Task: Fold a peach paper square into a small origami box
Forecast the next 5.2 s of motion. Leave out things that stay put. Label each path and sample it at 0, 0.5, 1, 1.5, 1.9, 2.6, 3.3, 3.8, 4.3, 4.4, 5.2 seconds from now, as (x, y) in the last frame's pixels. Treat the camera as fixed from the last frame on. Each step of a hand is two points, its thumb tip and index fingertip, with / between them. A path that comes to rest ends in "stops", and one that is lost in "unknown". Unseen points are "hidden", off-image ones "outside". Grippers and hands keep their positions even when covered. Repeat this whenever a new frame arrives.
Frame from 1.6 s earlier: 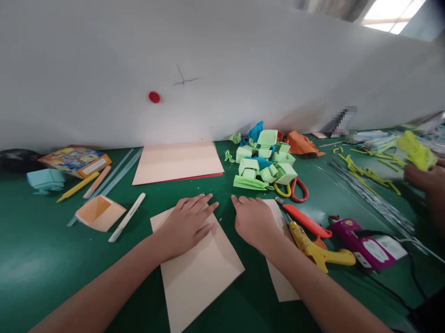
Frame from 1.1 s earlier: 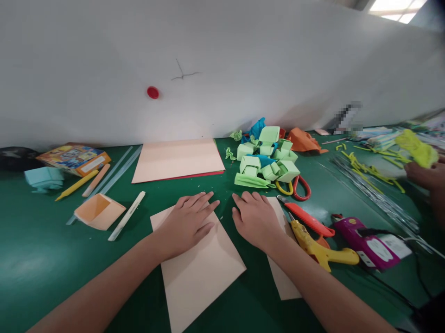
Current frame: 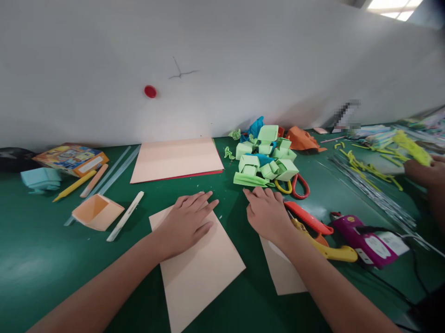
large peach paper sheet: (198, 258) (198, 258) (198, 258) (198, 258) (198, 258) (198, 258) (198, 258) (199, 260) (188, 283) (188, 284) (195, 266)
left hand: (212, 221)/(219, 203) (213, 222)/(219, 203) (212, 222)/(219, 203) (214, 223)/(220, 203) (214, 222)/(220, 203) (212, 222)/(219, 203) (212, 222)/(220, 204) (212, 222)/(224, 214) (183, 201)/(195, 195) (176, 208)/(188, 203) (158, 223)/(170, 216)
right hand: (252, 204)/(245, 191) (239, 211)/(235, 196) (238, 217)/(237, 202) (229, 242)/(220, 228) (232, 239)/(228, 240) (240, 254)/(254, 269) (235, 238)/(227, 233) (234, 245)/(242, 259) (234, 329)/(193, 268) (234, 329)/(193, 271) (215, 288)/(201, 243)

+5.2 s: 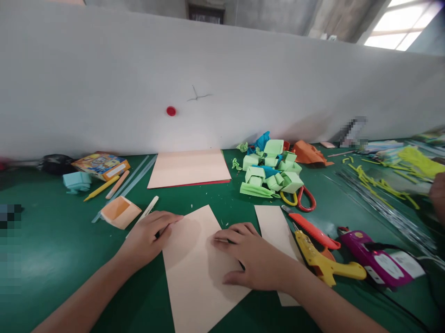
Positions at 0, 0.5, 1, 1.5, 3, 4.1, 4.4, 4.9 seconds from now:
large peach paper sheet: (203, 265) (201, 265) (201, 261) (199, 245) (203, 238) (211, 209) (222, 211) (218, 239)
left hand: (172, 223)/(182, 218) (173, 224)/(182, 220) (171, 223)/(179, 222) (164, 219)/(173, 215) (170, 225)/(183, 216) (167, 219)/(174, 208) (167, 248)/(177, 249) (195, 259)/(213, 232)
right hand: (221, 287)/(209, 245) (221, 298)/(207, 245) (222, 288)/(209, 247) (225, 256)/(217, 236) (228, 241)/(215, 229) (238, 216)/(227, 223) (250, 204)/(233, 212) (234, 216)/(224, 214)

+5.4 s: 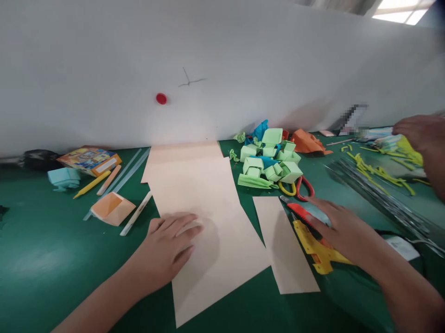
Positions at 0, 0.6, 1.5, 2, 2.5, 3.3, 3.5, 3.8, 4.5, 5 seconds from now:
large peach paper sheet: (206, 231) (210, 238) (214, 261) (217, 265) stops
orange utility knife: (307, 216) (313, 209) (212, 227) (199, 245) (189, 250) stops
left hand: (189, 243)/(203, 228) (181, 245)/(193, 222) (176, 277)/(180, 224) (182, 277)/(184, 224) (182, 281)/(184, 226) (182, 281)/(188, 232) (182, 280)/(188, 232) (182, 280)/(188, 232) (178, 267)/(188, 233) (180, 266)/(189, 234)
right hand: (309, 214)/(303, 198) (321, 214)/(311, 212) (223, 234)/(211, 227) (218, 255)/(205, 244) (213, 255)/(200, 245) (214, 255)/(201, 245) (214, 255)/(199, 245) stops

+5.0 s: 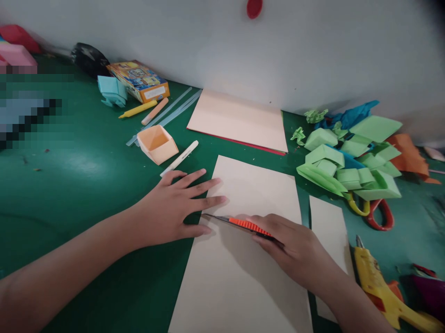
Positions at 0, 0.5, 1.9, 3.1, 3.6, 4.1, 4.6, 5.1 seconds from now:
orange utility knife: (245, 227) (247, 227) (252, 227) (256, 227) (259, 228) (261, 228) stops
right hand: (256, 235)/(239, 215) (257, 235)/(239, 216) (262, 233)/(244, 215) (266, 234)/(249, 217) (269, 234)/(250, 217) (271, 234)/(254, 220) stops

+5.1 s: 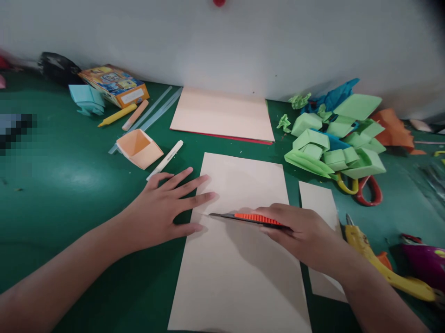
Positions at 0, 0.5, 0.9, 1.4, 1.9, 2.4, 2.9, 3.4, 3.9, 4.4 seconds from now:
orange utility knife: (252, 219) (254, 219) (256, 220) (257, 220) (259, 219) (260, 219) (261, 218) (262, 219) stops
right hand: (262, 225)/(246, 213) (266, 225)/(247, 212) (267, 226)/(249, 212) (268, 225)/(250, 213) (268, 225)/(251, 211) (271, 224)/(252, 212) (272, 225)/(252, 212) (273, 224)/(254, 212) (275, 224)/(255, 213) (277, 225)/(258, 212)

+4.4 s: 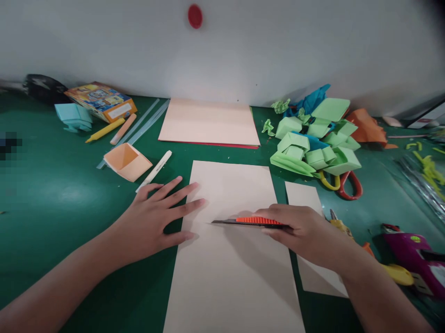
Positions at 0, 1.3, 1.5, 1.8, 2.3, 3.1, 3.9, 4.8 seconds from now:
orange utility knife: (254, 222) (257, 222) (258, 222) (259, 222) (260, 222) (262, 222) (264, 222) (267, 222)
right hand: (266, 227)/(247, 216) (270, 226)/(252, 216) (270, 226)/(252, 215) (271, 226)/(253, 215) (273, 226)/(255, 215) (274, 226)/(258, 215) (276, 226)/(259, 214) (279, 226)/(262, 215)

